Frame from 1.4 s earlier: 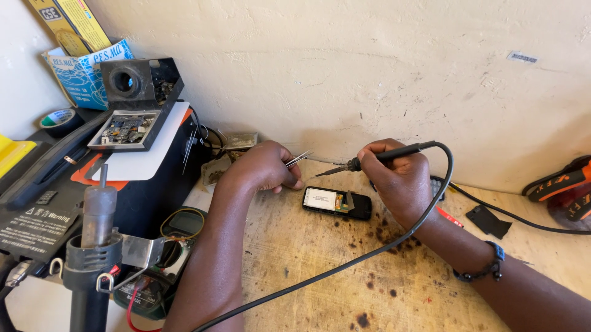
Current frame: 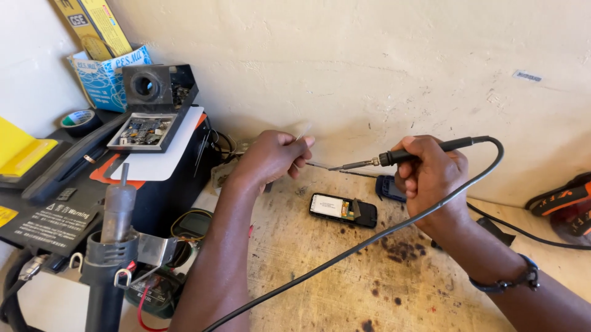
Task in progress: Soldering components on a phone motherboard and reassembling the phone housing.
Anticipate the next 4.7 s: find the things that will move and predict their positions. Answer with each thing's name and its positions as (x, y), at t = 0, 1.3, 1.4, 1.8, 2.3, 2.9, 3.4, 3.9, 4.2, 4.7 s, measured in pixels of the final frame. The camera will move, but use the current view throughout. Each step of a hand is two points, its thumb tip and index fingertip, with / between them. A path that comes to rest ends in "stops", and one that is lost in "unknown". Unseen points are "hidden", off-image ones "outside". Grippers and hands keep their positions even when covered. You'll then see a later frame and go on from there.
black soldering iron: (406, 155) (424, 202) (423, 203) (414, 207) (411, 208) stops
metal tweezers: (300, 148) (331, 167) stops
left hand: (307, 142)/(309, 158) (340, 175)/(340, 168) (339, 174)/(341, 167) (339, 179)/(338, 172) stops
right hand: (408, 143)/(396, 149) (399, 188)/(399, 191) (399, 189)/(400, 192) (394, 193)/(396, 199) (390, 194)/(393, 199) stops

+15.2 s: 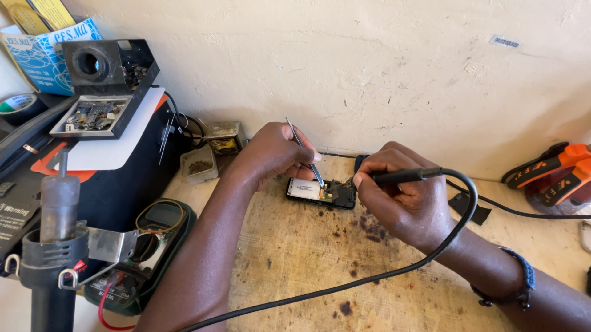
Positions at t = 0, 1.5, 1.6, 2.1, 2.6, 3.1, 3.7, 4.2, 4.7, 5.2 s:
black soldering iron: (380, 178) (380, 179) (377, 180) (381, 177) (381, 177) (378, 181) (381, 179) (377, 183) (384, 179) (326, 155)
metal tweezers: (305, 151) (305, 151) (305, 152) (304, 151) (305, 152) (305, 152) (305, 151) (305, 152) (305, 152) (240, 87)
left hand: (312, 162)/(314, 156) (313, 161)/(315, 155) (313, 161)/(315, 156) (313, 161)/(314, 155) (313, 161)/(315, 155) (313, 161)/(315, 155) (313, 161)/(315, 155) (314, 162)/(315, 155) (314, 162)/(315, 155) (256, 81)/(250, 80)
right hand: (358, 167)/(358, 174) (359, 168)/(357, 176) (357, 168)/(354, 175) (358, 167)/(358, 175) (360, 167)/(358, 175) (357, 170)/(355, 177) (361, 169)/(358, 177) (356, 173)/(355, 180) (364, 168)/(360, 173) (303, 152)/(305, 153)

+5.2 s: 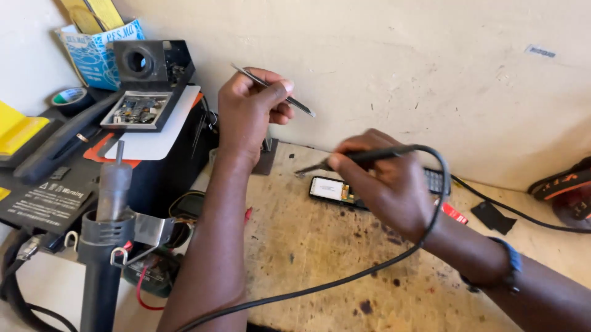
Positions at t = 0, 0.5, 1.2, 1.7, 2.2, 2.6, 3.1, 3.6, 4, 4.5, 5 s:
black soldering iron: (356, 159) (306, 137) (317, 140) (359, 151) (350, 139) (311, 148) (414, 165) (423, 186) (418, 187) (412, 190) (408, 191)
metal tweezers: (274, 89) (259, 84) (264, 87) (265, 87) (256, 84) (253, 84) (312, 121) (334, 146) (335, 151) stops
left hand: (290, 85)/(283, 83) (276, 76)/(269, 75) (279, 78)/(272, 77) (280, 81)/(274, 80) (268, 75)/(261, 74) (263, 74)/(257, 75) (323, 122)/(320, 115) (339, 151)/(342, 148) (338, 156)/(342, 155) stops
right hand: (334, 154)/(335, 155) (290, 135)/(291, 136) (299, 141)/(298, 146) (371, 131)/(358, 144) (350, 125)/(345, 138) (289, 150)/(283, 147) (385, 161)/(387, 168) (399, 173)/(398, 178) (397, 175)/(395, 177) (389, 178)/(390, 179) (386, 179)/(386, 180)

